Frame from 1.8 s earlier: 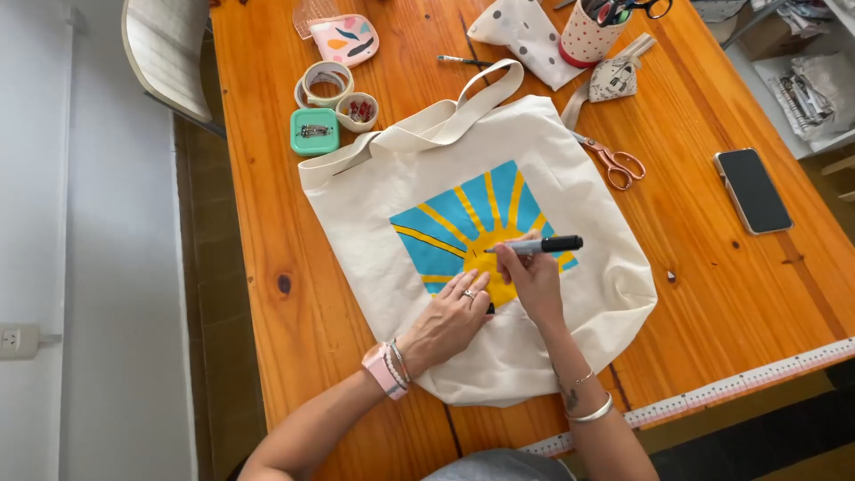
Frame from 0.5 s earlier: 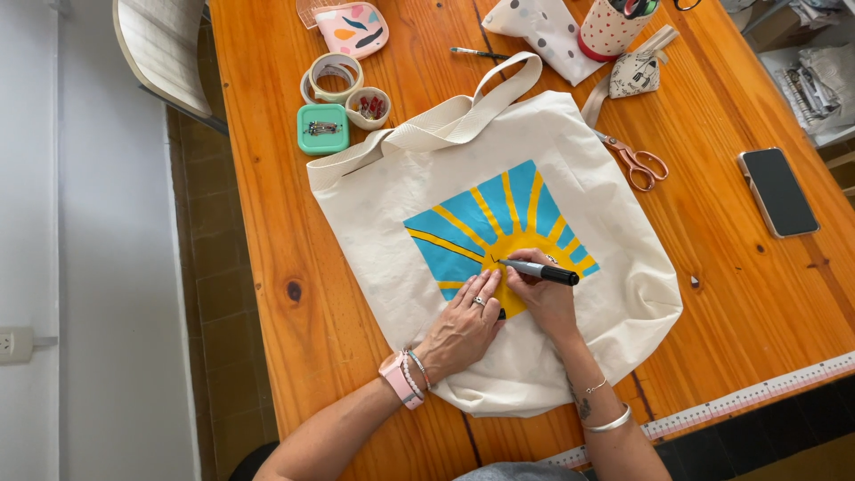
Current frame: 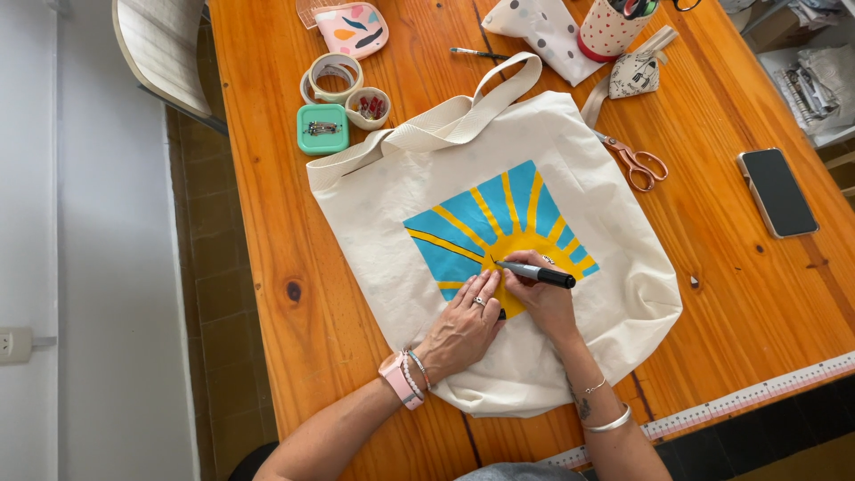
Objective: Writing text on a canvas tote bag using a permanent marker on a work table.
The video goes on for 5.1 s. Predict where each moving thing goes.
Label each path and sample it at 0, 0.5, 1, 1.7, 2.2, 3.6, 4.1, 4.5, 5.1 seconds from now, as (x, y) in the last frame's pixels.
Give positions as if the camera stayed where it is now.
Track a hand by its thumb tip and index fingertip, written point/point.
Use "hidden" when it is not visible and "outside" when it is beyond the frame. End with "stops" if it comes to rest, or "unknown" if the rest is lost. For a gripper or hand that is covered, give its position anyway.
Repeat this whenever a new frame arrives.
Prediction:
black and grey permanent marker: (537, 273) (537, 264) (533, 264) (537, 264) (576, 258) (548, 260) stops
right hand: (505, 272)/(507, 259) (503, 265)/(506, 253) (500, 265)/(502, 254) (507, 267)/(507, 258) (537, 253)/(538, 243) (511, 259)/(512, 252) stops

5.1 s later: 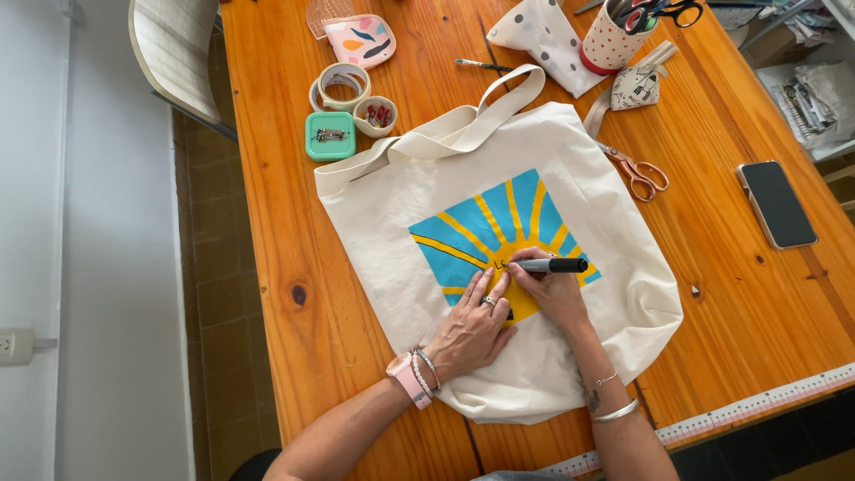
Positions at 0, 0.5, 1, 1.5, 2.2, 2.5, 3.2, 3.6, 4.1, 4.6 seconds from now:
black and grey permanent marker: (548, 265) (548, 264) (549, 263) (550, 263) (570, 255) (569, 243) (557, 251) stops
small black marker cap: (510, 315) (510, 314) (510, 315) (510, 314) (515, 320) (536, 324) (538, 307) stops
left hand: (517, 328)/(501, 307) (519, 328)/(502, 308) (519, 329)/(501, 307) (518, 328)/(501, 308) (521, 330)/(505, 311) (523, 335)/(523, 318) (526, 307)/(527, 297) stops
right hand: (511, 264)/(511, 260) (514, 263)/(512, 259) (513, 264)/(514, 261) (515, 261)/(513, 257) (533, 258)/(532, 240) (536, 256)/(529, 249) (523, 261)/(519, 251) (523, 259)/(519, 249) stops

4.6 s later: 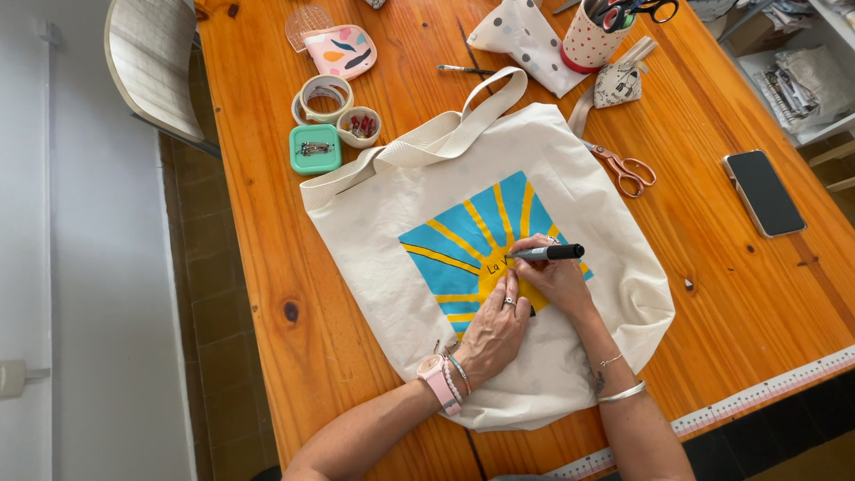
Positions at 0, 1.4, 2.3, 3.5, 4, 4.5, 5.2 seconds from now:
black and grey permanent marker: (545, 253) (559, 249) (552, 251) (558, 250) (555, 248) (555, 249) (578, 240)
right hand: (517, 259)/(510, 248) (528, 257)/(523, 249) (523, 262)/(517, 253) (529, 259)/(524, 251) (526, 256)/(524, 249) (527, 259)/(522, 252) (545, 249)/(538, 244)

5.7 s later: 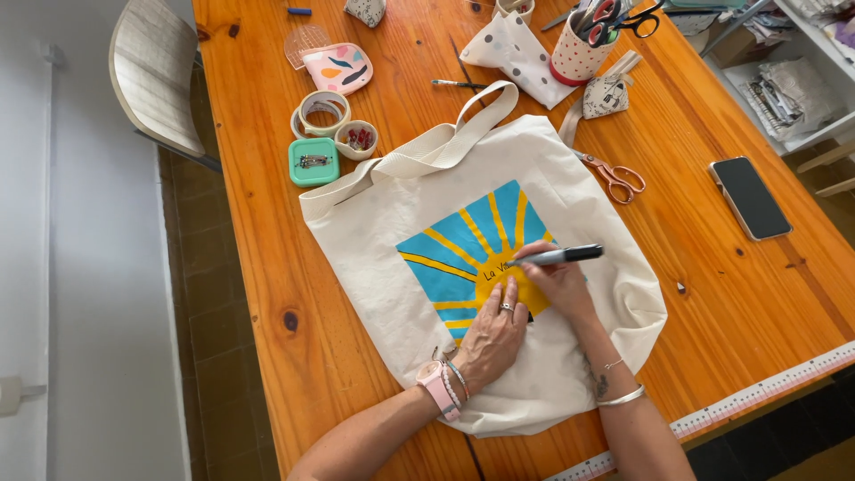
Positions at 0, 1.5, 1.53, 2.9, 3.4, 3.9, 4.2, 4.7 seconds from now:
black and grey permanent marker: (558, 257) (563, 259) (564, 262) (562, 262) (562, 261) (591, 257) (589, 273) (542, 291)
small black marker cap: (530, 317) (534, 314) (535, 312) (533, 314) (532, 315) (533, 319) (512, 337) (505, 337)
left hand: (520, 319)/(519, 309) (523, 316)/(522, 310) (524, 315)/(522, 309) (522, 316)/(522, 309) (523, 316)/(522, 309) (520, 319)/(522, 311) (502, 336)/(505, 329) (496, 333)/(498, 327)
right hand: (521, 263)/(514, 255) (528, 265)/(530, 254) (528, 266)/(530, 254) (528, 264)/(530, 254) (526, 265)/(529, 255) (551, 255)/(551, 245) (541, 276)/(545, 257) (507, 297)/(506, 283)

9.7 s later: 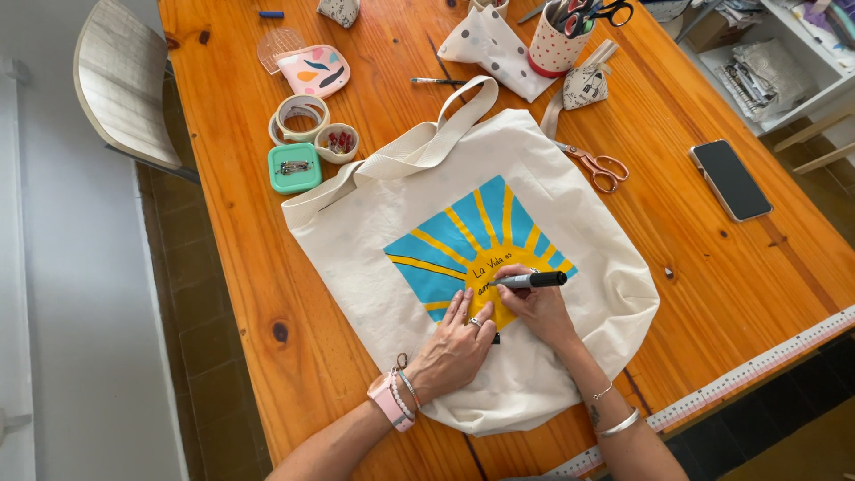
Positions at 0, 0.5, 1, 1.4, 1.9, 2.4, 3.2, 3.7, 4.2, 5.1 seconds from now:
right hand: (500, 288)/(497, 282) (505, 285)/(502, 283) (502, 286)/(500, 281) (505, 286)/(504, 283) (508, 284)/(506, 284) (507, 281)/(505, 279) stops

